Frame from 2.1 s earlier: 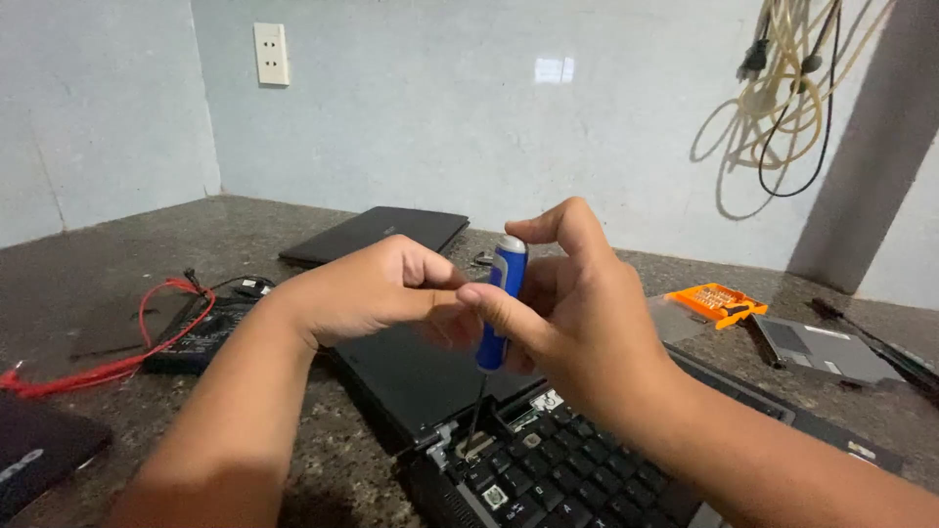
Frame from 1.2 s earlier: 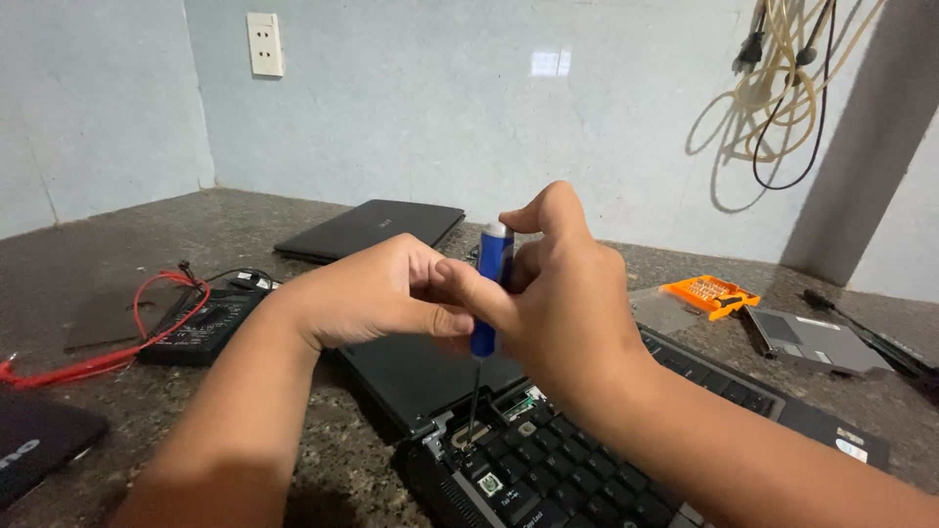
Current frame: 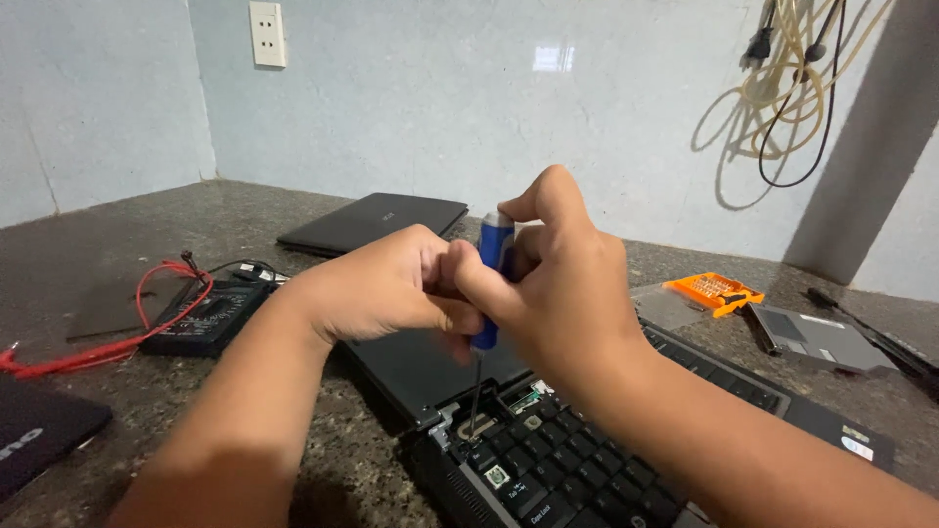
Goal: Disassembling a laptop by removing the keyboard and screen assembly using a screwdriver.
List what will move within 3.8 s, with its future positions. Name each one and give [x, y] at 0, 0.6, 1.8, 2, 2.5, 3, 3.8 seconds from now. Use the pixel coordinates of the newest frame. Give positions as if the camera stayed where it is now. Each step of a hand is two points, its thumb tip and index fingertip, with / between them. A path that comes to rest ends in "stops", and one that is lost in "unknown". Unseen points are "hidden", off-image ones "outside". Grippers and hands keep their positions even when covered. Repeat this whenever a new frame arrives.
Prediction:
blue and grey screwdriver: [487, 299] [492, 300] [528, 296] [534, 288] [541, 297] [530, 292] [537, 294]
left hand: [474, 327]/[478, 328] [483, 327]/[480, 327] [463, 483]/[533, 355] [488, 474]/[546, 357] [531, 356]/[561, 329] [537, 306]/[549, 279] [544, 307]/[566, 276]
right hand: [464, 261]/[514, 230] [464, 257]/[520, 228] [499, 285]/[550, 231] [514, 257]/[537, 221] [525, 268]/[541, 212] [541, 257]/[532, 215] [532, 265]/[544, 199]

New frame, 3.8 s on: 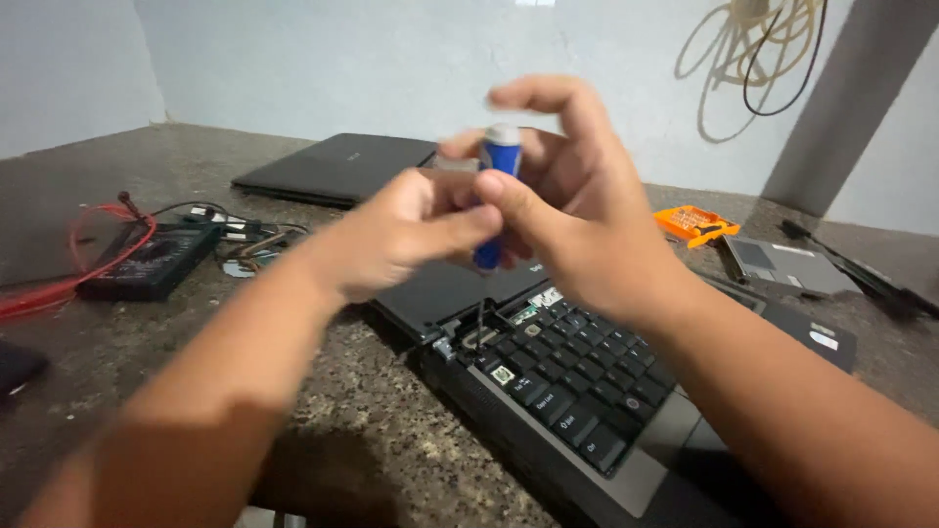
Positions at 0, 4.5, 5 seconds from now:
blue and grey screwdriver: [493, 220] [472, 213] [479, 211]
left hand: [502, 234]/[529, 203] [502, 240]/[491, 188] [505, 235]/[509, 185]

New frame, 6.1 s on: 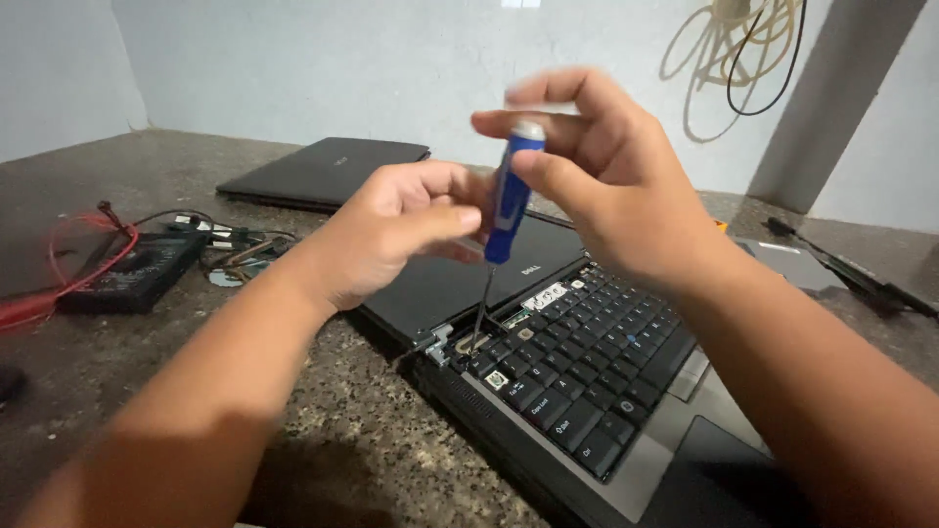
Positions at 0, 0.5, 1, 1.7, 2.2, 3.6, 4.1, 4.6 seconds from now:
blue and grey screwdriver: [506, 217] [501, 208] [508, 209] [501, 205] [496, 207] [549, 191] [541, 197] [537, 202]
left hand: [480, 217]/[505, 209] [506, 244]/[515, 225] [501, 255]/[528, 237] [505, 265]/[512, 246] [498, 261]/[517, 260] [475, 349]/[474, 358] [480, 347]/[473, 356] [464, 338]/[470, 355]
right hand: [522, 157]/[515, 107] [523, 154]/[496, 110] [532, 167]/[504, 112] [481, 229]/[486, 135] [487, 220]/[484, 153] [559, 171]/[545, 149] [549, 176]/[541, 162] [545, 180]/[541, 174]

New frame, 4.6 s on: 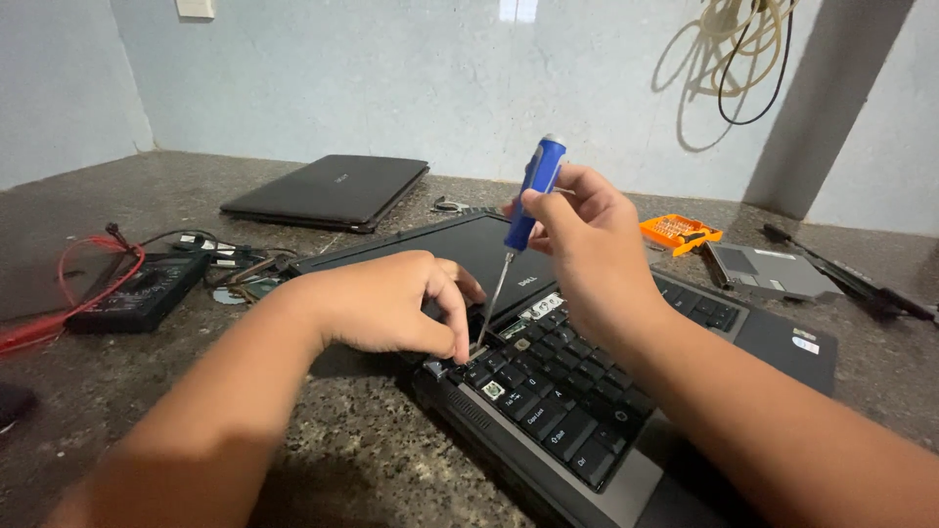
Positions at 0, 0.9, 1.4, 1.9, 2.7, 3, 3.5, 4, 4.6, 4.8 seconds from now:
blue and grey screwdriver: [525, 216] [504, 224] [474, 228] [479, 225] [544, 161] [621, 163] [671, 260] [687, 218] [669, 193] [658, 193]
open Dell laptop: [552, 312] [552, 312] [552, 312] [552, 312] [552, 312] [552, 312] [548, 314] [536, 326] stops
left hand: [456, 350]/[463, 366] [439, 337]/[468, 360] [440, 336]/[465, 364] [443, 339]/[464, 369] [437, 330]/[468, 367] [440, 310]/[466, 349] [490, 304]/[488, 292] [497, 297]/[493, 292] [577, 291]/[580, 278] [579, 289]/[585, 281]
right hand: [532, 194]/[528, 188] [501, 208]/[506, 191] [455, 272]/[456, 232] [457, 261]/[456, 227] [527, 189]/[511, 175] [631, 194]/[630, 193] [681, 275]/[692, 291] [675, 236]/[691, 261] [643, 190]/[703, 129] [627, 200]/[681, 142]

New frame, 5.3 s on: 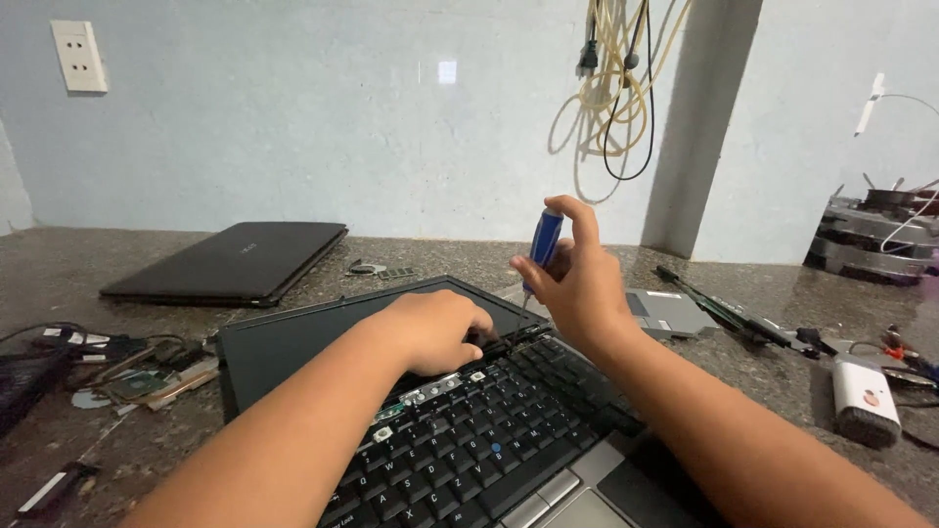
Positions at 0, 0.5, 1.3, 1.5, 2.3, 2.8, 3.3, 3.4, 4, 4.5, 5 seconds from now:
blue and grey screwdriver: [540, 254] [553, 260] [546, 258] [525, 262] [515, 260] [514, 250] [514, 249] [518, 252] [516, 248] [521, 249] [523, 254]
left hand: [479, 348]/[485, 340] [479, 346]/[486, 342] [448, 345]/[461, 333] [506, 288]/[496, 258] [520, 273]/[532, 246] [533, 269]/[531, 252] [536, 269]/[532, 256] [533, 272]/[522, 255] [537, 279]/[533, 257] [531, 283]/[523, 261] [543, 284]/[523, 265]
right hand: [515, 264]/[549, 209] [528, 270]/[572, 220] [527, 266]/[566, 213] [509, 273]/[531, 211] [500, 224]/[521, 209] [507, 211]/[502, 186] [527, 216]/[504, 192] [512, 221]/[508, 194] [518, 230]/[519, 176] [520, 227]/[507, 189] [498, 234]/[503, 192]

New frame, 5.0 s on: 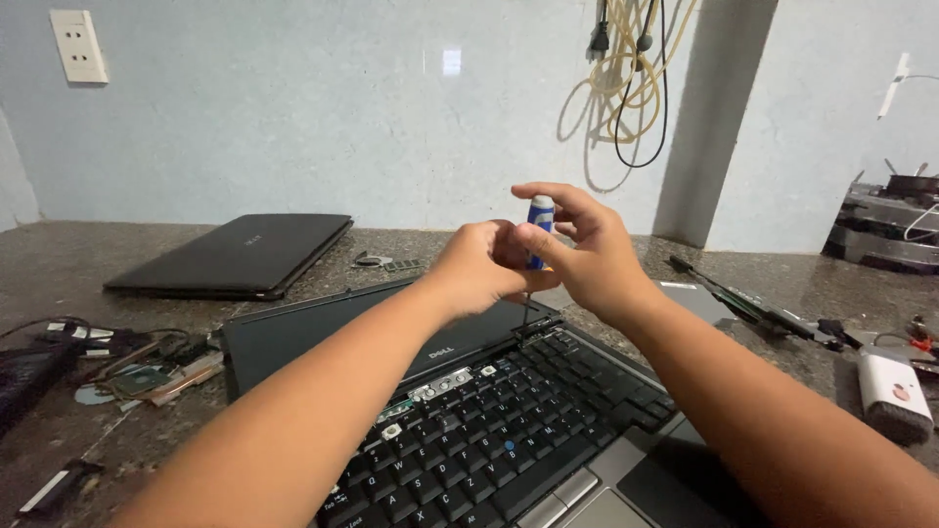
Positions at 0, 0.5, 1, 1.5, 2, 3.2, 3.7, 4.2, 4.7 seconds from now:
blue and grey screwdriver: [537, 249] [537, 244] [541, 247] [555, 235] [618, 333] hidden hidden hidden hidden
left hand: [558, 281]/[536, 261] [556, 268]/[549, 251] [545, 276]/[540, 256] [526, 285]/[497, 271] [446, 402]/[445, 421] [432, 393]/[438, 420] [439, 365]/[429, 410] [437, 366]/[436, 410] [437, 359]/[437, 375]
right hand: [511, 228]/[516, 184] [539, 224]/[553, 160] [554, 210]/[532, 182] [549, 222]/[559, 167] [620, 340]/[649, 319] [546, 352]/[539, 350] [543, 335]/[544, 345] [540, 327]/[534, 339] [546, 319]/[539, 342]

